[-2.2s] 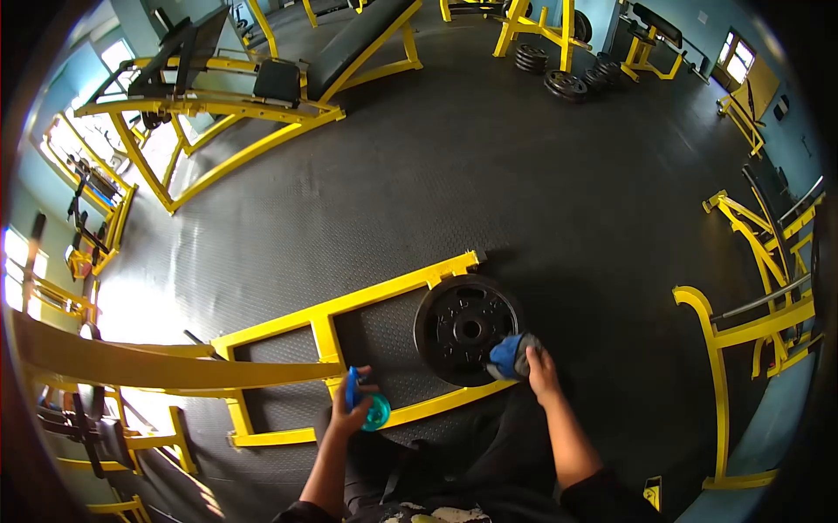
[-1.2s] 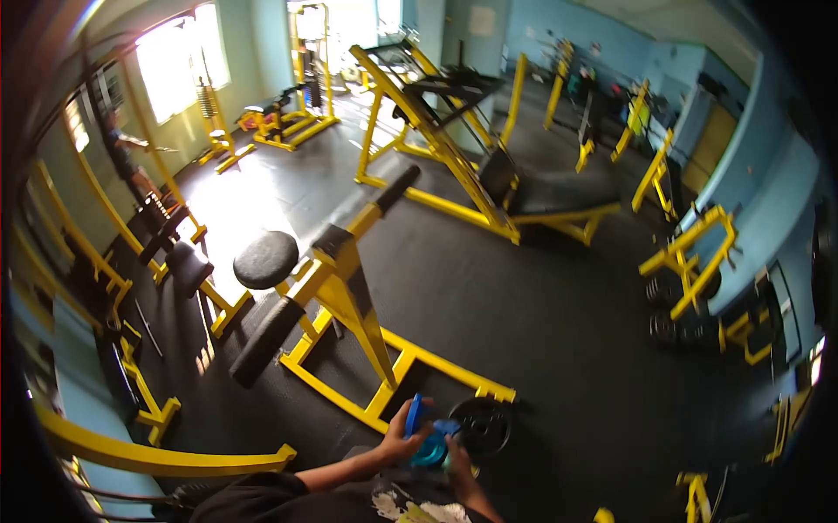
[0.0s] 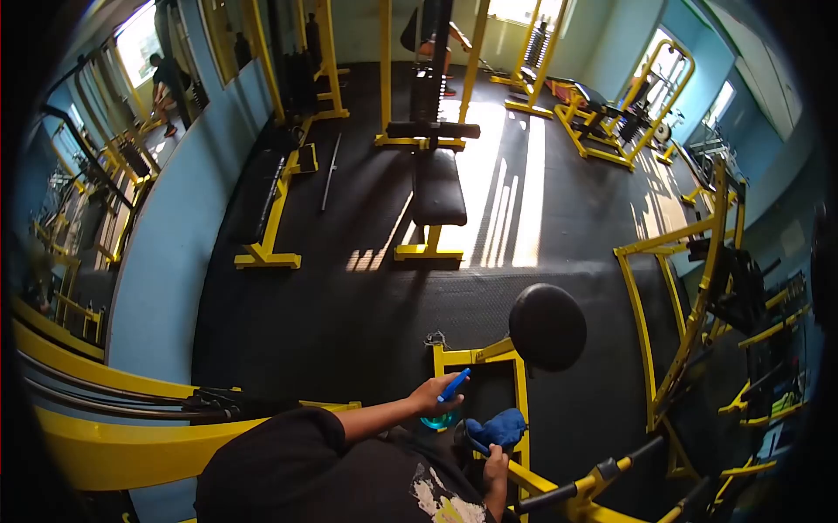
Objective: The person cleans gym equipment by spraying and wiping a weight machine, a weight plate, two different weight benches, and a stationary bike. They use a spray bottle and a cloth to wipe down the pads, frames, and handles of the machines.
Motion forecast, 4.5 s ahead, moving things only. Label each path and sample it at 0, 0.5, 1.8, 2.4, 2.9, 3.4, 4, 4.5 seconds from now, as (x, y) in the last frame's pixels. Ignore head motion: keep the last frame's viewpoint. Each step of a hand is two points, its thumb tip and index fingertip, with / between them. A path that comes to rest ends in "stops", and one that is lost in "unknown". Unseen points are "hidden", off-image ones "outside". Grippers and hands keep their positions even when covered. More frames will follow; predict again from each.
teal spray bottle with blue trigger: (443, 407) (370, 311) (271, 199) (273, 180) (268, 236) (269, 243) (267, 232) (268, 226)
blue and grey cleaning cloth: (498, 430) (499, 295) (293, 178) (281, 149) (242, 215) (252, 232) (248, 216) (264, 217)
left hand: (463, 399)/(466, 378) (378, 297)/(373, 285) (267, 197)/(263, 200) (272, 179)/(264, 186) (267, 240)/(257, 248) (269, 245)/(261, 253) (267, 233)/(259, 241) (268, 229)/(260, 236)
right hand: (489, 446)/(488, 447) (501, 302)/(501, 296) (293, 171)/(297, 176) (283, 148)/(284, 153) (242, 221)/(233, 222) (260, 236)/(248, 236) (247, 221)/(239, 219) (265, 220)/(265, 221)

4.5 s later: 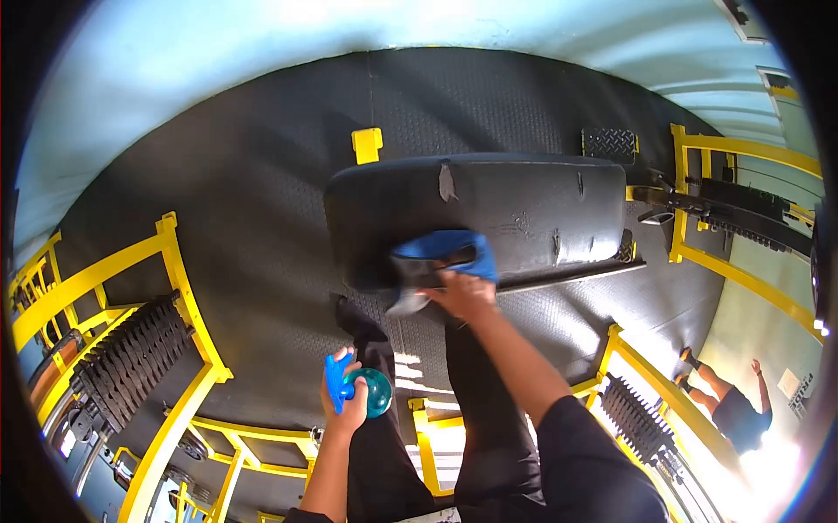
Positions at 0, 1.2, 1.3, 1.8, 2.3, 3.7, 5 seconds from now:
teal spray bottle with blue trigger: (361, 390) (431, 373) (439, 364) (476, 345) (517, 342) (400, 391) (500, 393)
blue and grey cleaning cloth: (440, 265) (557, 215) (546, 189) (577, 198) (600, 174) (384, 185) (590, 271)
left hand: (360, 381)/(341, 351) (431, 365)/(423, 332) (438, 357)/(433, 327) (480, 335)/(473, 304) (518, 335)/(514, 304) (404, 383)/(390, 353) (500, 387)/(506, 355)
right hand: (421, 293)/(436, 262) (537, 206)/(554, 188) (517, 173)/(536, 155) (575, 179)/(591, 174) (604, 164)/(619, 160) (343, 182)/(363, 159) (594, 284)/(611, 278)

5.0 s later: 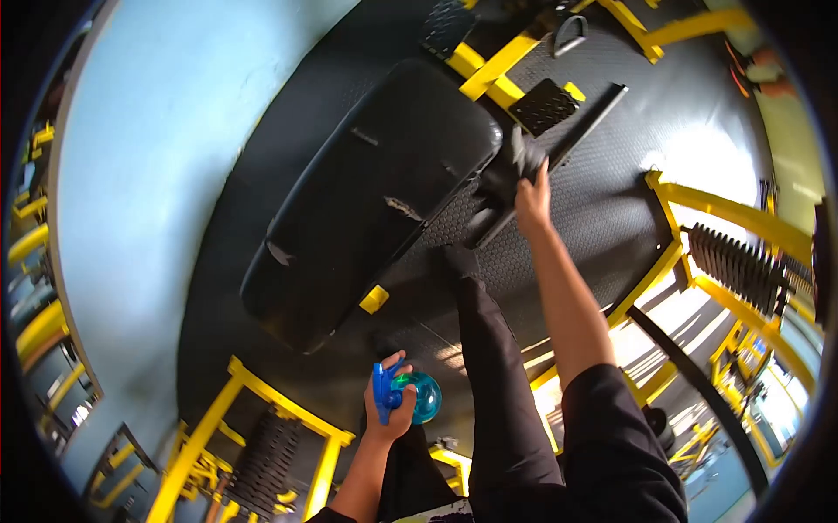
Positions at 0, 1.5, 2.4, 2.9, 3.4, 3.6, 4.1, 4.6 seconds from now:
teal spray bottle with blue trigger: (410, 396) outside (566, 466) (594, 472) (593, 467) (593, 464) (592, 460) (589, 467)
blue and grey cleaning cloth: (508, 173) (495, 516) (495, 511) (617, 445) (606, 438) (618, 448) (600, 460) (582, 477)
left hand: (412, 389)/(398, 358) (516, 520)/(528, 515) (576, 464)/(584, 454) (593, 468)/(607, 460) (592, 462)/(604, 454) (592, 460)/(604, 452) (590, 457)/(601, 448) (589, 464)/(599, 455)
right hand: (522, 184)/(546, 156) (496, 519)/(503, 509) (495, 520)/(503, 506) (629, 439)/(632, 441) (612, 433)/(614, 431) (629, 440)/(626, 446) (607, 453)/(608, 460) (594, 469)/(588, 475)

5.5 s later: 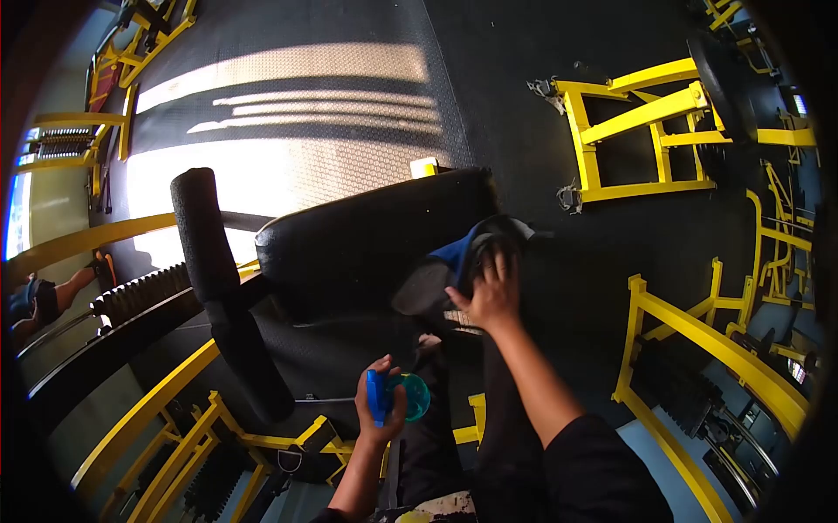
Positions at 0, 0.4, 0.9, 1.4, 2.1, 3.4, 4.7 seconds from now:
teal spray bottle with blue trigger: (401, 396) (417, 396) (409, 403) (486, 403) (710, 147) hidden hidden
blue and grey cleaning cloth: (463, 265) (457, 215) (462, 297) (501, 327) (671, 77) hidden hidden
left hand: (400, 387)/(385, 364) (418, 386)/(405, 364) (411, 394)/(403, 366) (509, 399)/(515, 350) (723, 140)/(702, 98) unknown
right hand: (451, 289)/(467, 254) (473, 186)/(490, 167) (470, 300)/(492, 293) (507, 358)/(500, 333) (687, 111)/(671, 107) unknown

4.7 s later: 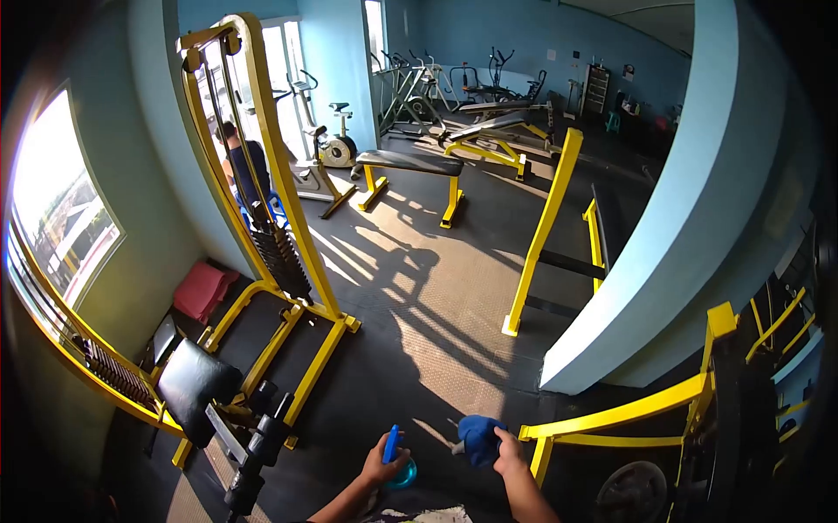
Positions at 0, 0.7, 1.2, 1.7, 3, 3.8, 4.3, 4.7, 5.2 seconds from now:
teal spray bottle with blue trigger: (397, 464) (405, 262) (425, 200) (422, 173) (381, 159) (371, 151) stops
blue and grey cleaning cloth: (479, 439) (486, 286) (464, 199) (455, 170) (420, 153) (376, 148) (363, 158) (376, 154) (372, 161)
left hand: (409, 454)/(399, 437) (413, 255)/(412, 250) (430, 198)/(429, 191) (426, 170)/(425, 169) (381, 157)/(379, 158) (371, 151)/(369, 152) stops
right hand: (495, 427)/(487, 426) (495, 276)/(491, 279) (468, 193)/(466, 196) (462, 166)/(463, 172) (425, 148)/(427, 153) (374, 152)/(373, 148) (355, 158)/(356, 158) (372, 155)/(373, 154) (369, 164)/(365, 160)

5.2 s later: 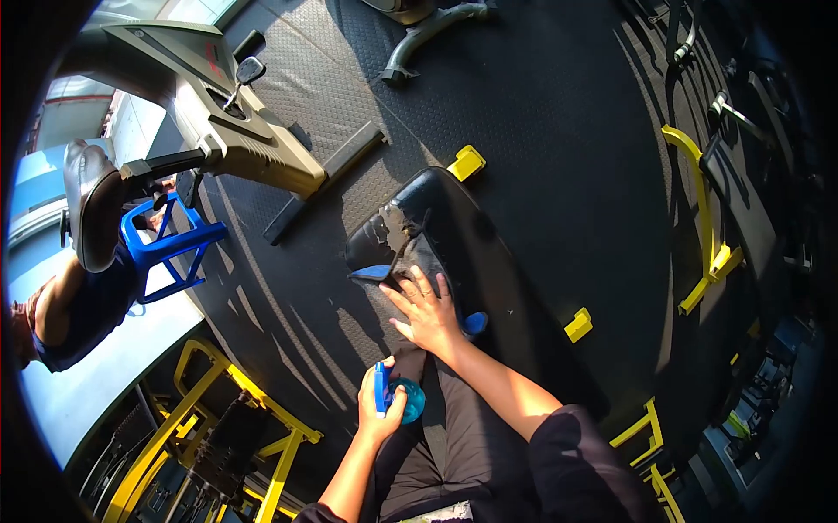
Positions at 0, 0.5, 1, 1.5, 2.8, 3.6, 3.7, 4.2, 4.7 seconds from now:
teal spray bottle with blue trigger: (399, 396) (407, 392) (408, 399) (411, 410) (480, 444) (524, 457) (525, 458) (526, 465) (533, 468)
blue and grey cleaning cloth: (416, 290) (424, 302) (483, 312) (523, 321) (579, 383) (547, 413) (550, 432) (560, 429) (599, 407)
left hand: (400, 389)/(389, 362) (407, 385)/(400, 357) (407, 394)/(412, 367) (414, 405)/(425, 381) (482, 440)/(494, 420) (525, 454)/(537, 437) (526, 455)/(539, 438) (529, 461)/(539, 444) (533, 465)/(546, 453)
right hand: (392, 324)/(386, 286) (401, 326)/(420, 285) (447, 315)/(477, 288) (527, 307)/(553, 293) (573, 374)/(597, 369) (535, 416)/(557, 407) (542, 431)/(560, 424) (547, 434)/(565, 429) (611, 398)/(607, 400)

